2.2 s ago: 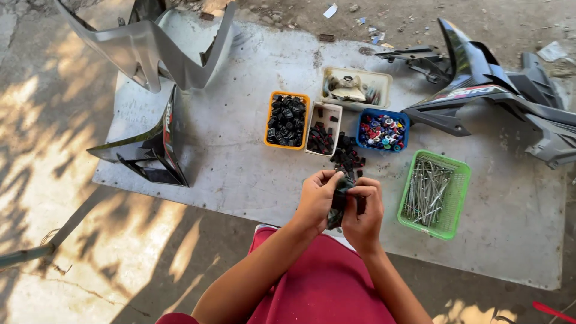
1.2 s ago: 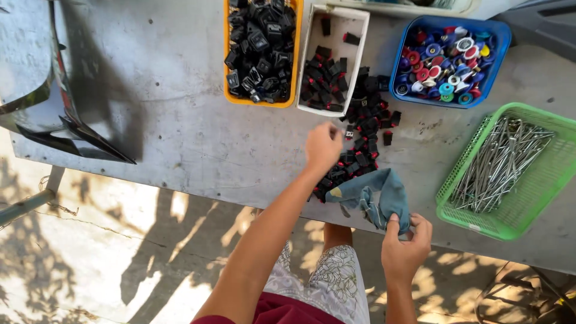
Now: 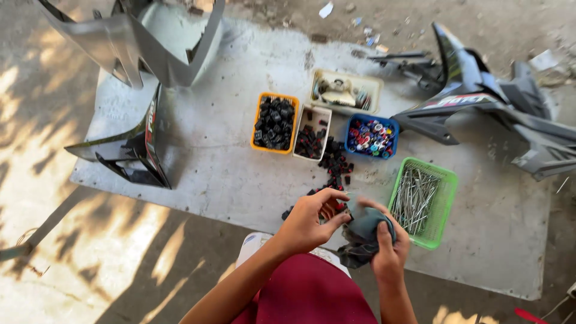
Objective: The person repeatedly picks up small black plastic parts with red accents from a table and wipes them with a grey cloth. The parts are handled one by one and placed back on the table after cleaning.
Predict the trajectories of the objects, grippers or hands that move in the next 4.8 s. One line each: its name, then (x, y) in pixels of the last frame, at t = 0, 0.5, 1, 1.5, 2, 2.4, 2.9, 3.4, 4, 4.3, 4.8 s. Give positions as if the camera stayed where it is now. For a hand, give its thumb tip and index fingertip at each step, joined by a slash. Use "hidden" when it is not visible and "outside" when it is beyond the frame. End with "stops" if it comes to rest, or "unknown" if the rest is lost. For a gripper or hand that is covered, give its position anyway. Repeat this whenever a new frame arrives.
grey cloth: (364, 236) (334, 232) (340, 223) (330, 217) (331, 211) (332, 212) (318, 217) (319, 234) (348, 241) (336, 218) (334, 203)
small black and red plastic part: (345, 210) (334, 198) (337, 195) (323, 193) (325, 185) (324, 193) (313, 194) (302, 195) (319, 219) hidden hidden
left hand: (346, 219)/(347, 202) (334, 208)/(329, 203) (341, 203)/(332, 201) (323, 186)/(320, 198) (318, 180)/(335, 186) (318, 178)/(347, 196) (300, 178)/(337, 206) (290, 172)/(321, 204) (307, 210)/(310, 222) (325, 196)/(318, 215) (300, 139)/(301, 154)
right hand: (379, 222)/(366, 204) (335, 231)/(334, 215) (332, 227)/(336, 220) (334, 228)/(324, 223) (331, 215)/(319, 207) (330, 216)/(320, 205) (321, 227)/(301, 215) (319, 230)/(305, 235) (347, 246)/(342, 229) (336, 222)/(323, 210) (347, 194)/(341, 194)

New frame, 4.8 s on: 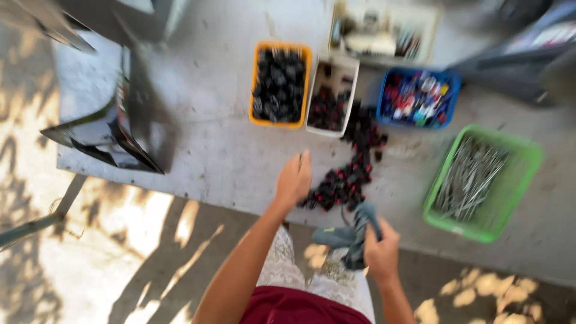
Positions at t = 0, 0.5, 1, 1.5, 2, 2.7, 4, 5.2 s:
grey cloth: (354, 236) (357, 201) (352, 212) (350, 214) (361, 221) (371, 316) outside outside
small black and red plastic part: hidden hidden (331, 149) (327, 151) (342, 211) hidden (365, 279) (357, 261)
left hand: (305, 153)/(308, 166) (336, 144)/(330, 148) (338, 147)/(330, 148) (337, 149)/(322, 150) (346, 218)/(352, 205) outside/(363, 315) (352, 282)/(370, 276) (337, 253)/(378, 257)
right hand: (371, 224)/(363, 223) (368, 197)/(365, 190) (363, 208)/(360, 200) (362, 209)/(358, 200) (354, 232)/(361, 221) outside/(369, 320) outside outside

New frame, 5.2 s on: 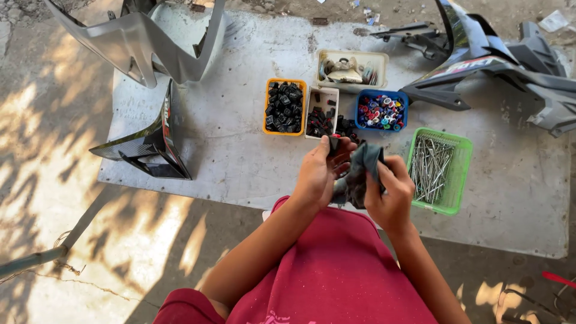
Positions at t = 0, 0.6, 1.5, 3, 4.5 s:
grey cloth: (360, 173) (340, 180) (349, 175) (364, 167) (336, 154)
small black and red plastic part: (334, 142) (314, 145) hidden hidden hidden
small black and red plastic part: hidden hidden hidden (360, 151) (326, 133)
left hand: (322, 137)/(345, 138) (297, 134)/(319, 155) (338, 147)/(338, 151) (356, 154)/(363, 149) (322, 134)/(331, 128)
right hand: (369, 169)/(363, 162) (349, 167)/(341, 179) (361, 160)/(361, 167) (365, 171)/(369, 164) (333, 153)/(332, 154)

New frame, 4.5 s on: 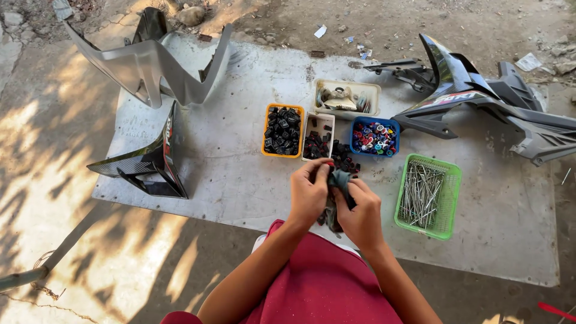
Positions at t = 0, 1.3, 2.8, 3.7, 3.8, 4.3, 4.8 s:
grey cloth: (339, 187) (359, 193) (341, 221) (344, 242) (342, 249) (320, 219) (316, 247)
small black and red plastic part: (329, 166) (343, 179) (310, 167) hidden hidden hidden hidden
pile of small black and red plastic parts: (343, 160) (343, 160) (343, 160) (343, 160) (343, 160) (321, 154) (329, 167)
left hand: (326, 167)/(335, 162) (349, 182)/(352, 171) (312, 168)/(304, 159) (305, 214)/(283, 199) (305, 221)/(284, 207) (305, 187)/(296, 173) (310, 217)/(298, 212)
right hand: (336, 186)/(335, 187) (359, 183)/(358, 175) (344, 206)/(341, 203) (344, 242)/(343, 243) (336, 229)/(342, 227) (322, 201)/(333, 193) (314, 229)/(317, 236)

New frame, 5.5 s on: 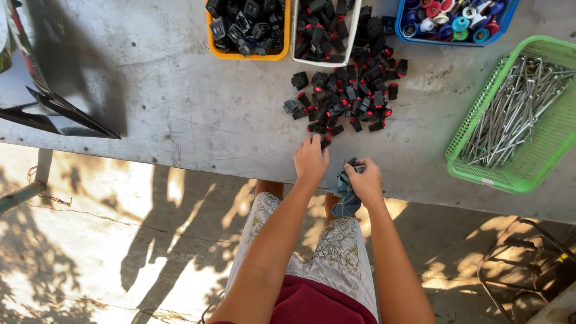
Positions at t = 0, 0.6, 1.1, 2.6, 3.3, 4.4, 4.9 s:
grey cloth: (347, 193) (352, 195) (349, 192) outside outside outside outside
small black and red plastic part: (324, 143) (322, 149) (313, 177) outside hidden hidden hidden
left hand: (326, 149)/(318, 142) (321, 157)/(321, 146) (319, 189)/(309, 165) outside unknown
right hand: (349, 164)/(354, 164) (354, 167)/(359, 165) (337, 165)/(340, 158) outside outside unknown

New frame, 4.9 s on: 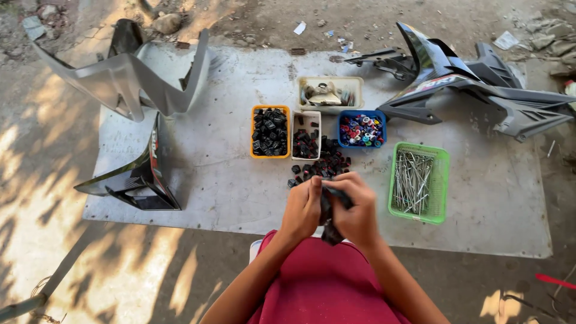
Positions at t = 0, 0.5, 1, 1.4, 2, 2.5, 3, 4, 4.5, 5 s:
grey cloth: (331, 209) (335, 169) (322, 176) (329, 179) (331, 165) (326, 172) (339, 165) (345, 180) (343, 169) (348, 167)
small black and red plastic part: hidden hidden hidden hidden (320, 155) (320, 159) (323, 161) (324, 150) (333, 160) (340, 153)
left hand: (313, 178)/(325, 203) (340, 157)/(330, 186) (307, 135)/(314, 147) (303, 122)/(297, 124) (319, 156)/(320, 150) (322, 163)/(322, 155) (319, 161)/(327, 152) (311, 126)/(336, 148) (322, 144)/(342, 145) (335, 137)/(349, 139)
right hand: (329, 190)/(323, 185) (329, 166)/(329, 167) (323, 173)/(314, 166) (340, 160)/(337, 165) (337, 157)/(342, 153) (330, 164)/(326, 162) (342, 148)/(340, 147) (339, 177)/(334, 173) (339, 157)/(333, 150) (351, 158)/(343, 152)

